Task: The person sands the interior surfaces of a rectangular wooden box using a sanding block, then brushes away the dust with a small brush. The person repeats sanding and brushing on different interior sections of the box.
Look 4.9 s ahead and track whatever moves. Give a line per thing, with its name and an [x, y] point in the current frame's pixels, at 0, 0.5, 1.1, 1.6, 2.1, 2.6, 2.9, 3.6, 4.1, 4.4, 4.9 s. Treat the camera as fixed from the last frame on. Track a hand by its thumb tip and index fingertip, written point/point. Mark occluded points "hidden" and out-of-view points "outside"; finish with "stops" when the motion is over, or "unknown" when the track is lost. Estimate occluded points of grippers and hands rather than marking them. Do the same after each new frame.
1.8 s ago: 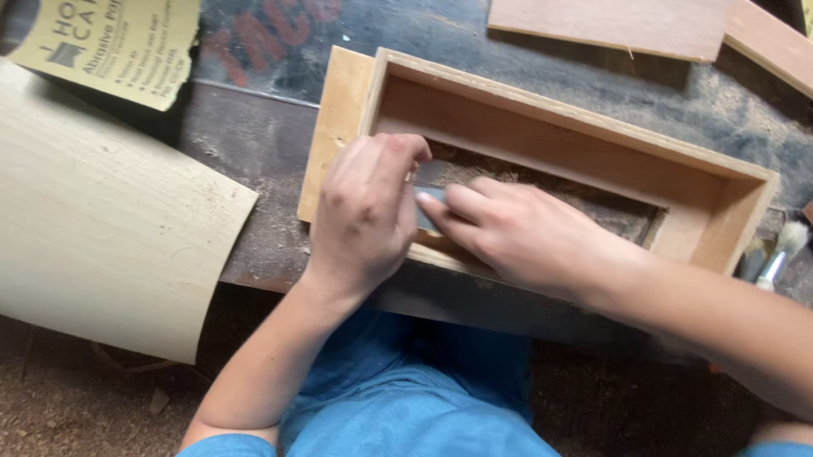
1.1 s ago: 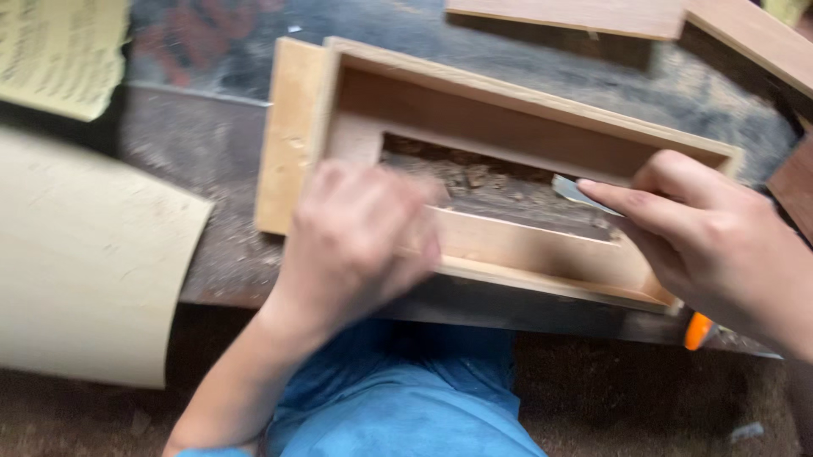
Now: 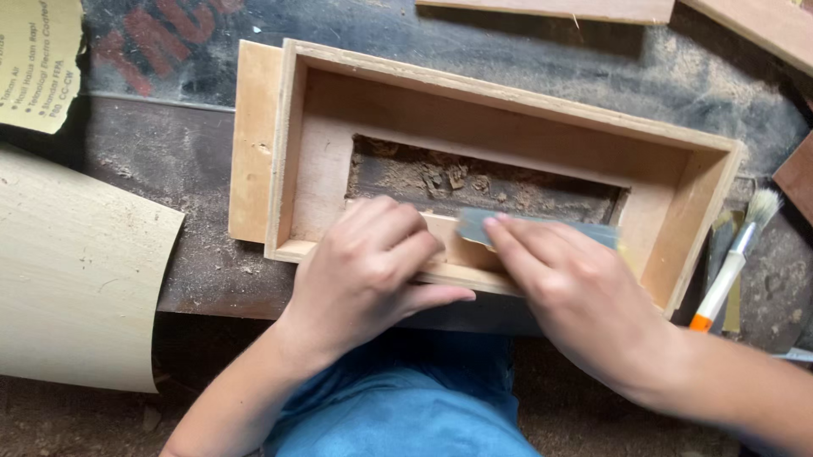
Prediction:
folded gray sandpaper: [533, 231] [467, 229] [541, 227] [529, 237] [497, 230] [495, 220] [548, 231] [582, 230] [559, 226] [692, 207] [582, 212]
rectangular wooden box: [498, 180] [506, 188] [488, 179] [490, 181] [493, 181] [490, 176] [487, 185] [477, 183] [471, 179] [469, 182] [468, 170]
left hand: [466, 299]/[425, 252] [469, 304]/[432, 215] [469, 294]/[418, 216] [470, 297]/[418, 217] [467, 301]/[419, 216] [468, 292]/[416, 214] [470, 294]/[419, 216] [468, 287]/[418, 216] [469, 283]/[418, 213] [472, 287]/[426, 219] [473, 254]/[438, 211]
right hand: [525, 266]/[495, 216] [517, 271]/[484, 223] [581, 272]/[538, 220] [562, 276]/[514, 221] [531, 270]/[489, 223] [540, 259]/[500, 216] [579, 260]/[535, 217] [599, 261]/[575, 227] [579, 261]/[565, 236] [694, 210]/[700, 184] [590, 214]/[597, 197]

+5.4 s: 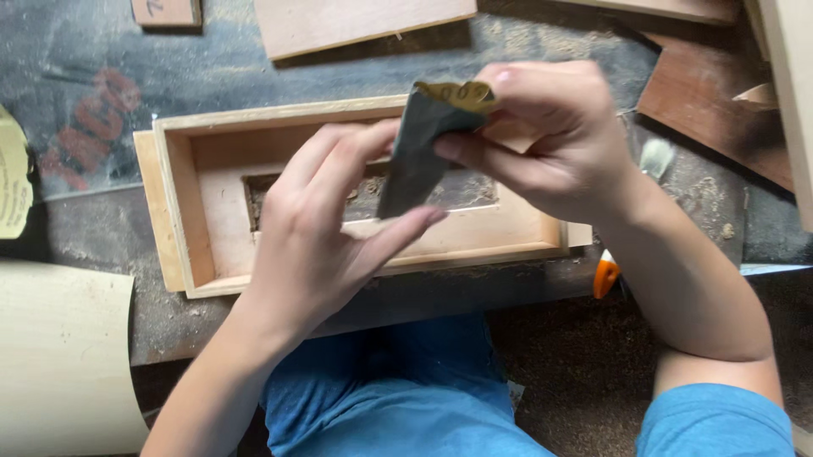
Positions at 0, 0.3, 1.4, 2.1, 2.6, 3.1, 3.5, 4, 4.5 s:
folded gray sandpaper: [426, 146] [483, 134] [462, 193] [464, 195] [461, 180] [462, 176] [466, 190] [460, 173] [458, 174]
left hand: [425, 220]/[390, 148] [457, 158]/[457, 133] [494, 216]/[492, 208] [493, 206]/[477, 208] [501, 190]/[486, 186] [479, 192]/[484, 171] [505, 205]/[486, 204] [492, 193]/[482, 191] [485, 184]/[480, 171]
right hand: [453, 149]/[449, 129] [556, 22]/[510, 25] [495, 53]/[479, 42] [505, 50]/[487, 37] [512, 46]/[492, 40] [511, 50]/[489, 38] stops

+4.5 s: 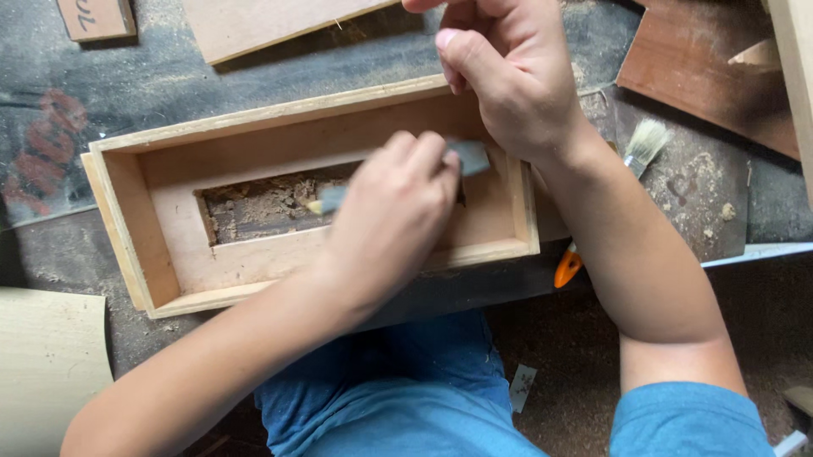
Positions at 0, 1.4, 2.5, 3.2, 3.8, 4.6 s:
folded gray sandpaper: [413, 175] [425, 186] [400, 148] [394, 148] [393, 152] [396, 156]
left hand: [443, 184]/[439, 169] [471, 196]/[450, 200] [418, 165]/[431, 134] [417, 151]/[427, 134] [415, 154]/[400, 136] [410, 145]/[388, 155]
right hand: [448, 31]/[421, 20] [455, 35]/[427, 31] [447, 41]/[419, 39] [440, 41]/[433, 65] [452, 49]/[443, 52] [444, 52]/[415, 45]

